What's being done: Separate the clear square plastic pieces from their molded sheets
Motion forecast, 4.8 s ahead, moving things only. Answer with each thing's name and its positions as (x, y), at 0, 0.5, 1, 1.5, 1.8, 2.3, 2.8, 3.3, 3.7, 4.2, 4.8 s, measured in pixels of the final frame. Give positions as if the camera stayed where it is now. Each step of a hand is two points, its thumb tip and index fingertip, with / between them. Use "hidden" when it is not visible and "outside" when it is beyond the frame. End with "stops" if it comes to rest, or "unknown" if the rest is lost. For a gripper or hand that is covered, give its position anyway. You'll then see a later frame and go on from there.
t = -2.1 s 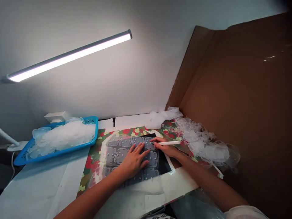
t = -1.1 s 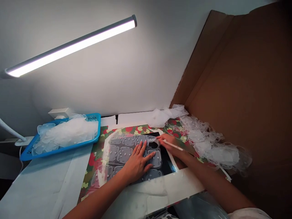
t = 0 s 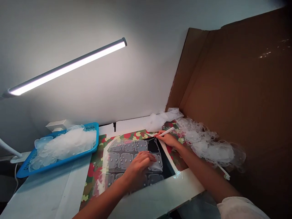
white craft knife: (165, 133) (152, 147) (153, 151) (165, 134) (158, 132) (152, 132) (139, 147) (138, 148) (136, 158) (145, 144) (137, 137)
clear square plastic piece: (141, 146) (141, 146) (141, 146) (145, 138) (142, 148) (142, 150) hidden hidden hidden hidden hidden
clear square plastic piece: (129, 146) (129, 146) (129, 146) (129, 146) (129, 146) (129, 146) (129, 146) (129, 146) (129, 146) (127, 143) (126, 154)
left hand: (148, 159)/(151, 163) (139, 167)/(140, 155) (138, 167)/(140, 156) (138, 145)/(139, 152) (141, 145)/(141, 148) (138, 153)/(141, 155) (124, 161)/(126, 153) (125, 164)/(128, 155) (124, 164)/(128, 155) (126, 139)/(127, 151) (128, 148)/(125, 155)
right hand: (156, 135)/(160, 138) (142, 152)/(145, 154) (142, 154)/(144, 156) (152, 135)/(155, 138) (145, 137)/(149, 140) (143, 137)/(148, 138) (131, 150)/(134, 152) (129, 151)/(133, 153) (130, 151)/(132, 153) (133, 145)/(135, 148) (126, 144)/(132, 145)

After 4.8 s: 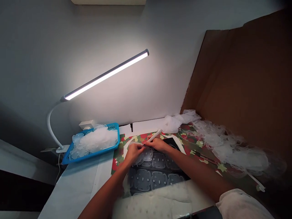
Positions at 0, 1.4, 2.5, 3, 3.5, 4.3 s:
white craft knife: (154, 136) (145, 146) (152, 135) (151, 137) (153, 134) (177, 145)
clear square plastic piece: (135, 146) (135, 146) (140, 156) (139, 158) (131, 168) hidden
left hand: (146, 146)/(143, 153) (130, 163)/(135, 151) (139, 152)/(139, 148) (137, 156)/(136, 153) (126, 165)/(123, 167) (97, 125)/(95, 127)
right hand: (144, 143)/(150, 144) (137, 149)/(138, 151) (141, 143)/(146, 144) (142, 140)/(147, 142) (144, 136)/(147, 139) (163, 145)/(165, 149)

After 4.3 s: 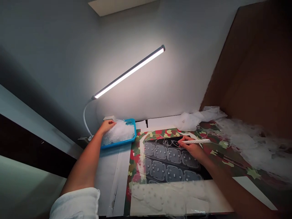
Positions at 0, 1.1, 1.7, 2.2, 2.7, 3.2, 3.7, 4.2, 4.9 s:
white craft knife: (195, 142) (212, 141) (204, 154) (204, 158) (230, 145) (209, 138) (212, 137) (187, 151) (200, 139)
clear molded plastic sheet: (166, 165) (165, 159) (164, 160) (164, 163) stops
clear square plastic piece: (190, 159) (190, 159) (190, 159) (190, 159) (199, 137) (194, 145) (183, 156) hidden hidden
clear square plastic piece: (174, 156) (174, 156) (174, 156) (174, 156) (174, 156) (174, 156) (174, 156) (174, 156) (179, 139)
left hand: (117, 119)/(116, 121) (160, 138)/(161, 137) (186, 168)/(186, 156) (185, 168)/(186, 156) (184, 155)/(185, 153) (186, 146)/(185, 145) (177, 158)/(180, 162) (171, 162)/(174, 154) (170, 163)/(173, 155)
right hand: (178, 141)/(181, 145) (196, 138)/(201, 142) (190, 154)/(193, 157) (191, 156)/(192, 159) (209, 139)/(212, 145) (193, 139)/(197, 144) (196, 138)/(199, 142) (176, 152)/(180, 155) (186, 137)/(186, 140)

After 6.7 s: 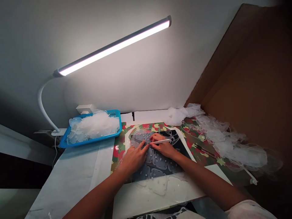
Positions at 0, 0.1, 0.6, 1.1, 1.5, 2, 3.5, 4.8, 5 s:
white craft knife: (160, 142) (160, 143) (158, 149) (179, 136) (170, 127) (166, 127) (165, 137) (177, 157) (181, 171)
clear square plastic piece: (147, 138) (147, 138) (147, 138) (157, 135) (150, 142) (149, 171) hidden hidden hidden
clear square plastic piece: (137, 137) (137, 137) (137, 137) (137, 137) (137, 137) (137, 137) (145, 132) (155, 159) (161, 164)
left hand: (145, 152)/(148, 146) (145, 152)/(149, 145) (144, 153)/(148, 146) (151, 133)/(150, 141) (152, 138)/(150, 138) (145, 157)/(148, 160) (141, 132)/(141, 141) (154, 152)/(152, 152) (159, 156)/(157, 154)
right hand: (151, 143)/(155, 146) (151, 143)/(154, 146) (150, 144)/(151, 147) (165, 133)/(166, 138) (157, 131)/(161, 135) (158, 128)/(162, 131) (153, 134)/(154, 138) (161, 145)/(154, 145) (163, 153)/(158, 153)

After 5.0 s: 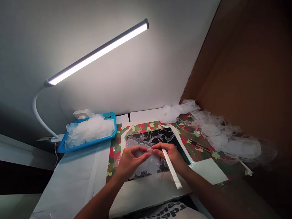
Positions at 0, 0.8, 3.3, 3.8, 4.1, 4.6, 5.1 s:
white craft knife: (171, 167) (183, 160) (207, 154) (207, 155) (195, 160) (167, 138) (197, 136)
clear molded plastic sheet: (148, 164) (148, 164) (148, 164) (148, 164) (148, 164) (146, 158) (147, 150)
left hand: (150, 154)/(149, 153) (152, 153)/(151, 156) (96, 111)/(93, 112) (76, 124)/(66, 120) unknown
right hand: (153, 151)/(150, 151) (172, 144)/(172, 144) (203, 144)/(200, 141) (203, 146)/(201, 142) (188, 147)/(185, 145) (165, 130)/(164, 131) (183, 132)/(174, 132)

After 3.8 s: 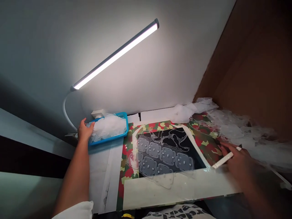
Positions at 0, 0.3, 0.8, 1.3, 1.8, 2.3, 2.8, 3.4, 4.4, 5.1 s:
white craft knife: (226, 158) (211, 163) (178, 138) (213, 137) (199, 154) (195, 160) (221, 153) (196, 136) (179, 151) (176, 160)
clear molded plastic sheet: (158, 160) (158, 160) (158, 157) (158, 149) stops
clear square plastic piece: (184, 162) (184, 162) (184, 162) (184, 162) (184, 162) (184, 162) (187, 142) (180, 151) hidden hidden
right hand: (222, 148)/(219, 144) (203, 148)/(199, 147) (176, 130)/(175, 131) (197, 132)/(187, 132) (183, 155)/(187, 157) (183, 155)/(182, 157) (197, 146)/(201, 152) (182, 140)/(188, 143) (168, 151)/(170, 153) (168, 151)/(167, 153)

